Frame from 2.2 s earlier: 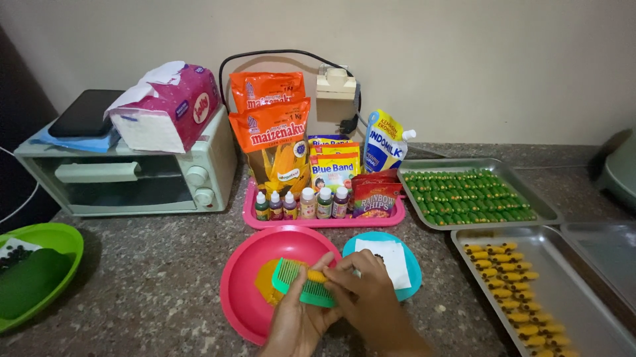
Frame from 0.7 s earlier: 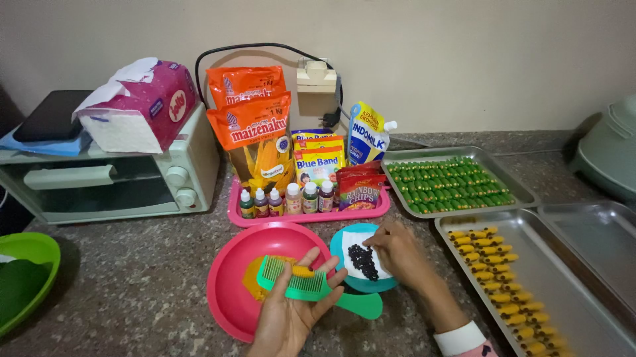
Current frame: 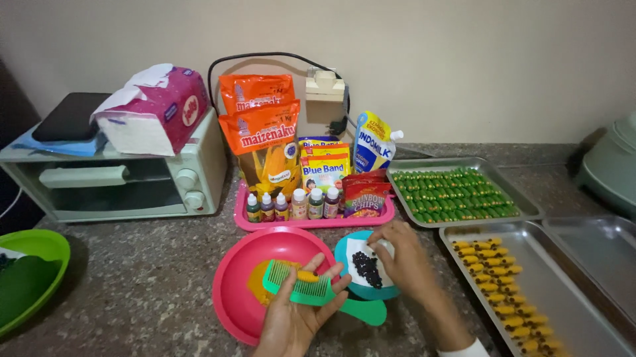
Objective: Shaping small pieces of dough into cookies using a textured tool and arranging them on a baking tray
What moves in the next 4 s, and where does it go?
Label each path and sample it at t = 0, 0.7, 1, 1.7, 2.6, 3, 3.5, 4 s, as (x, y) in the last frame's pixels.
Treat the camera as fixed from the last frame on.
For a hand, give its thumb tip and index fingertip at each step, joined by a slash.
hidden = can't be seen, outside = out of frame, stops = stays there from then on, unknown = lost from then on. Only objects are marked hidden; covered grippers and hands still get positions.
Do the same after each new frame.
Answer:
small yellow dough cookie: (307, 277) (307, 276) (308, 276) (309, 276) (324, 268) (377, 254) (537, 274) (527, 277)
right hand: (372, 244)/(369, 246) (319, 275)/(318, 279) (317, 286)/(314, 274) (318, 281)/(311, 266) (328, 266)/(325, 262) (385, 253)/(380, 247) (546, 268)/(542, 271) (531, 273)/(532, 277)

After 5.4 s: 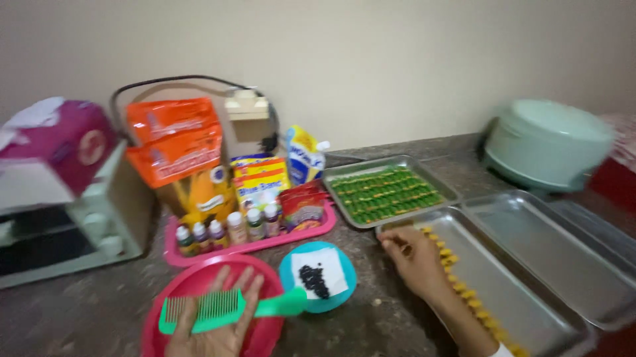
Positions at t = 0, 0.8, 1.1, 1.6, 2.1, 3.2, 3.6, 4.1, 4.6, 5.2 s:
green plastic comb: (233, 308) (176, 302) (178, 303) (179, 303) (193, 301) (234, 319) (222, 317) (231, 317) (175, 325) (140, 322)
left hand: (190, 294)/(228, 269) (125, 304)/(160, 268) (127, 303)/(162, 268) (125, 306)/(161, 269) (148, 301)/(185, 263) outside/(142, 288) outside/(132, 290) outside/(137, 287) (133, 328)/(171, 278) (85, 356)/(114, 288)
right hand: (385, 243)/(379, 238) (247, 318)/(241, 304) (250, 324)/(251, 313) (243, 338)/(248, 329) (246, 330)/(218, 305) (170, 307)/(182, 247) (116, 355)/(125, 275) (157, 321)/(145, 275) (182, 328)/(166, 275) (191, 296)/(195, 243)

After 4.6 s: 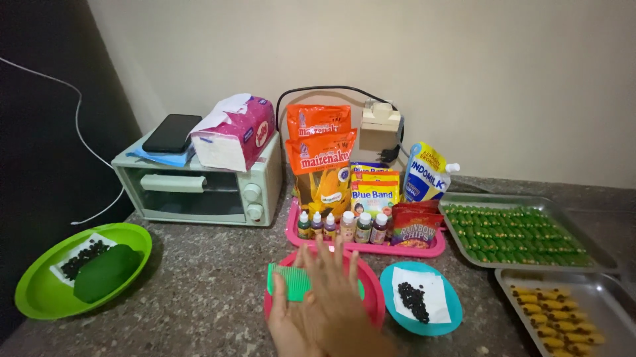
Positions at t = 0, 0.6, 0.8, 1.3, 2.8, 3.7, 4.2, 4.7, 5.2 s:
green plastic comb: (302, 285) (292, 271) (310, 295) (305, 282) (326, 300) (369, 317) (362, 306) (372, 317) (372, 320)
small yellow dough cookie: hidden hidden (325, 336) hidden hidden (362, 299) (345, 286) (355, 295) (357, 300)
left hand: (275, 275)/(304, 246) (260, 281)/(278, 239) (269, 294)/(285, 243) (278, 290)/(305, 249) (309, 279)/(337, 262) (342, 288)/(371, 277) (330, 275)/(356, 267) (342, 281)/(369, 280) (344, 285)/(371, 285)
right hand: (309, 289)/(307, 242) (325, 265)/(333, 223) (327, 267)/(337, 225) (316, 269)/(335, 227) (325, 267)/(317, 239) (360, 235)/(354, 213) (425, 253)/(419, 247) (423, 280)/(415, 276) (411, 280)/(410, 282)

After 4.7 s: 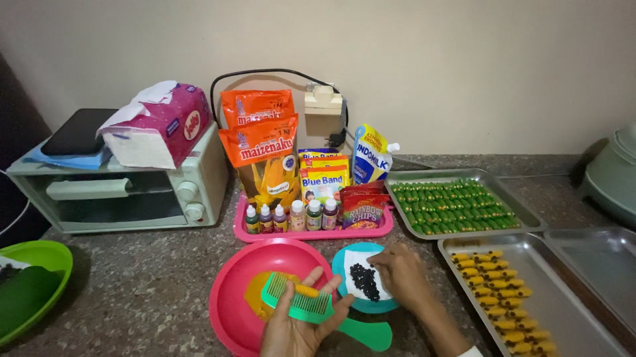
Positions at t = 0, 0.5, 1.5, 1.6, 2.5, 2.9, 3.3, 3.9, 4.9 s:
left hand: (291, 278)/(320, 272) (294, 282)/(323, 277) (300, 286)/(328, 278) (301, 286)/(328, 277) (297, 282)/(324, 280) stops
right hand: (376, 264)/(368, 261) (361, 267)/(361, 269) (319, 300)/(321, 297) (318, 300)/(321, 296) (380, 270)/(372, 269) (378, 264)/(373, 270) (328, 300)/(325, 302) (376, 267)/(375, 266) (389, 269)/(379, 265)

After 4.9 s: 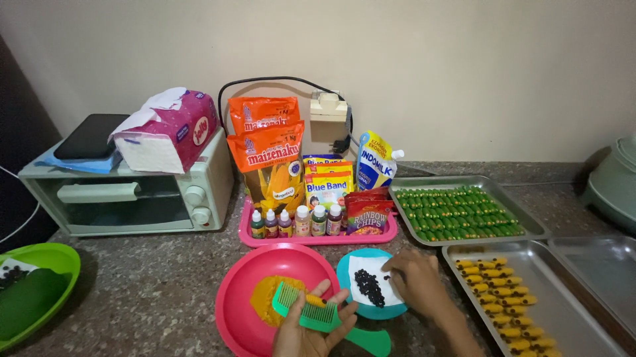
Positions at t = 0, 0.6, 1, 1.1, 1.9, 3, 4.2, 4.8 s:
green plastic comb: (330, 316) (330, 318) (329, 318) (330, 318) (320, 319) (330, 317) (276, 281) (269, 280)
small yellow dough cookie: (314, 300) (314, 301) (314, 301) (315, 300) (316, 300) (318, 298) (255, 270) (248, 269)
left hand: (301, 288)/(328, 286) (302, 289)/(328, 285) (301, 289)/(327, 285) (302, 288)/(328, 284) (302, 290)/(328, 283) (302, 289)/(330, 286) (238, 267)/(269, 250) (228, 269)/(259, 250)
right hand: (394, 276)/(384, 272) (391, 275)/(386, 276) (372, 270)/(370, 273) (356, 278)/(355, 283) (324, 312)/(327, 312) (329, 292)/(322, 285) (332, 303)/(332, 307) (315, 300)/(316, 303)

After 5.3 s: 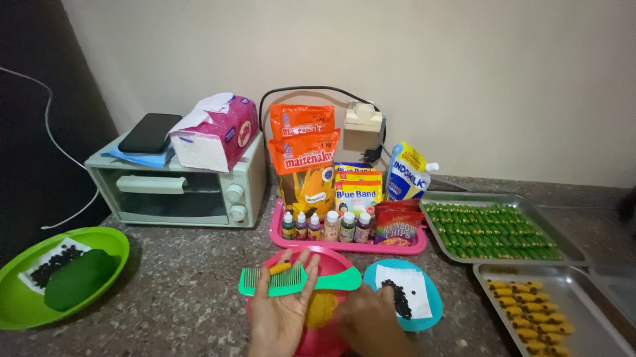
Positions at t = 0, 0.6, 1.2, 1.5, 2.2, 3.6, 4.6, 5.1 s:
green plastic comb: (299, 281) (315, 292) (323, 299) (324, 300) (334, 310) (327, 310) (322, 308) (278, 279)
small yellow dough cookie: (279, 268) (304, 276) (309, 281) (311, 282) hidden (581, 338) (574, 341) hidden
left hand: (263, 266)/(290, 252) (292, 274)/(316, 263) (298, 278)/(318, 272) (299, 278)/(321, 273) (301, 270)/(330, 267) (334, 328)/(354, 307) (293, 277)/(327, 272) (239, 263)/(272, 252)
right hand: (348, 318)/(350, 328) (317, 285)/(320, 285) (321, 286)/(325, 285) (320, 284)/(328, 283) (316, 285)/(315, 287) (589, 331)/(589, 338) (609, 331)/(597, 327) (449, 288)/(440, 281)

